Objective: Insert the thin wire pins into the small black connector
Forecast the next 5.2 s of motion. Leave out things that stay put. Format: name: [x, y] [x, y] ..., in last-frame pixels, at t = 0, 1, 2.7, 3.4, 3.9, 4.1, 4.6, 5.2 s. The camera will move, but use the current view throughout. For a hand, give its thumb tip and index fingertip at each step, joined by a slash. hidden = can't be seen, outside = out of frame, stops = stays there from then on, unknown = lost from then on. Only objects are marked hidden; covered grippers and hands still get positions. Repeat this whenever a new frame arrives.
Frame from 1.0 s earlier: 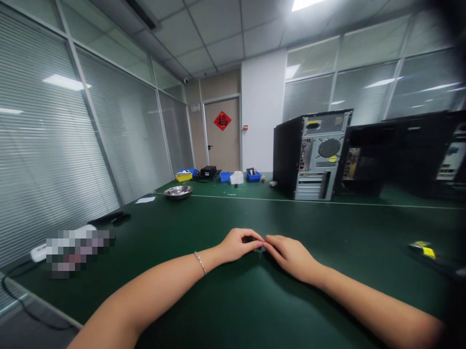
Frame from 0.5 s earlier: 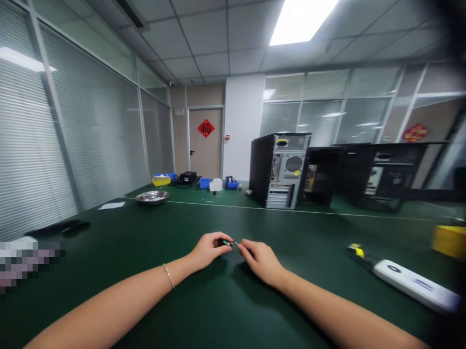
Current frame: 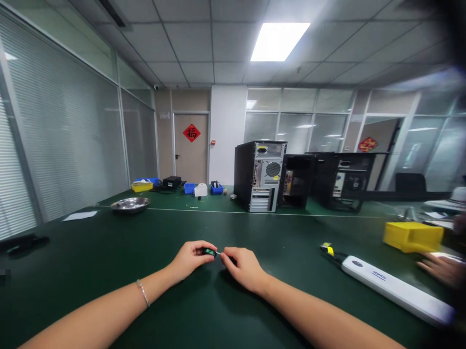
small black and green connector: [210, 252] [210, 256] [209, 266] [222, 246] [218, 249] [217, 253] [219, 252] [218, 256]
small black-handled screwdriver: [222, 255] [226, 259] [222, 265] [235, 250] [235, 242] [235, 246] [233, 255] [230, 256]
left hand: [216, 259]/[217, 250] [217, 261]/[216, 252] outside [230, 254]/[234, 246] [221, 246]/[222, 246] [220, 255]/[222, 251] stops
right hand: [222, 255]/[228, 267] [221, 256]/[222, 262] [215, 267]/[215, 266] [226, 253]/[223, 247] [223, 243]/[225, 243] [233, 242]/[228, 250] [230, 254]/[229, 261] [228, 255]/[226, 257]

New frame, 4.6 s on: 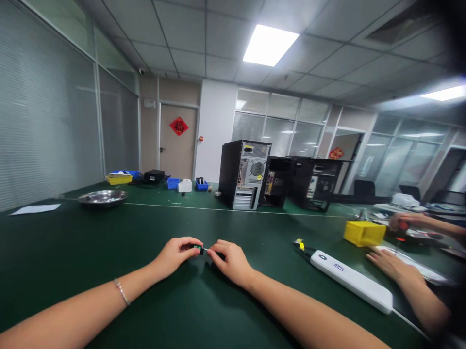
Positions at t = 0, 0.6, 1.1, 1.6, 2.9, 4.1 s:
small black-handled screwdriver: [213, 252] [210, 253] [216, 251] [227, 244] [213, 253] hidden
left hand: [201, 252]/[204, 247] [202, 255]/[204, 249] [203, 251]/[204, 244] [200, 245]/[201, 239] [204, 257]/[204, 250] [201, 247]/[196, 241]
right hand: [210, 251]/[209, 258] [208, 252]/[206, 254] [210, 249]/[209, 254] [218, 238]/[224, 252] [208, 253]/[211, 261] [218, 239]/[220, 255]

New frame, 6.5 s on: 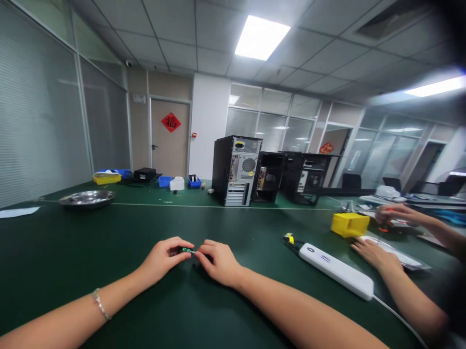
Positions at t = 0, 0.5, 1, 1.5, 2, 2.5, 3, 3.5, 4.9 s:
small black-handled screwdriver: [201, 255] [201, 252] [204, 254] [202, 254] [202, 253] [201, 253] [199, 251] [200, 247] [232, 244]
right hand: [197, 254]/[200, 263] [196, 252]/[197, 262] [197, 252]/[196, 260] [197, 251]/[198, 260] [196, 252]/[197, 260] [195, 252]/[197, 261] [191, 250]/[191, 259] [193, 247]/[195, 257] [228, 212]/[225, 229]

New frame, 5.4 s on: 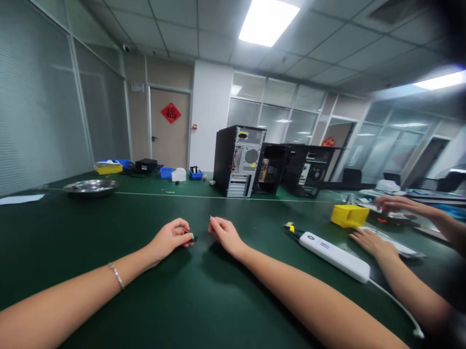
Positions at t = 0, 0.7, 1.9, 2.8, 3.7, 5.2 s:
small black-handled screwdriver: [214, 224] [204, 241] [207, 237] [215, 227] [218, 224] [207, 236]
right hand: [211, 218]/[211, 233] [199, 246]/[200, 250] [198, 238]/[197, 243] [220, 215]/[212, 224] [214, 218]/[215, 222] [202, 236]/[196, 235]

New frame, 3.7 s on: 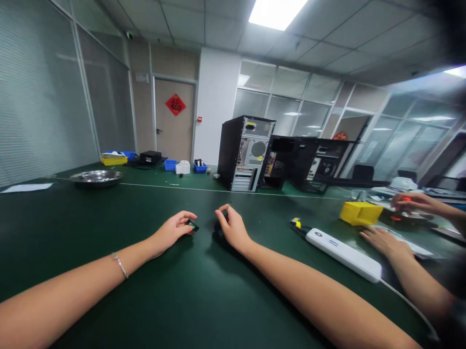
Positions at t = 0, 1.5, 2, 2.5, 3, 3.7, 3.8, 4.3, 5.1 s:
small black-handled screwdriver: [222, 218] [210, 230] [213, 231] [213, 232] [211, 230] stops
right hand: [218, 212]/[219, 216] [205, 230]/[199, 228] [208, 230]/[202, 233] [207, 232]/[202, 237] [207, 230]/[202, 234] [207, 228]/[204, 225] [209, 227]/[205, 222] [207, 231]/[201, 224] [207, 230]/[201, 224]

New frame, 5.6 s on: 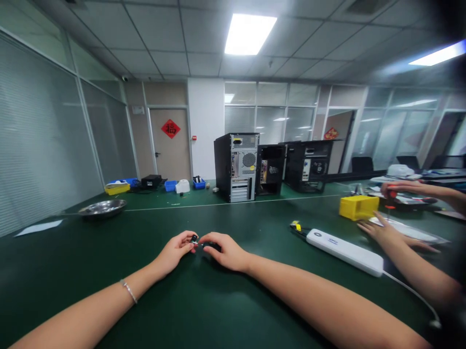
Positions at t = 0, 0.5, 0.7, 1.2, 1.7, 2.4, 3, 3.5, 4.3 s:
small black and green connector: [194, 239] [194, 243] [191, 240] [191, 243] [193, 244] [186, 241] [184, 241] [193, 243] [192, 241]
left hand: [197, 243]/[199, 237] [197, 248]/[201, 237] [193, 241]/[198, 234] [196, 245]/[201, 237] [196, 247]/[202, 242] [193, 243]/[185, 238] [192, 243]/[185, 236] [194, 250]/[201, 234] [195, 244]/[199, 240]

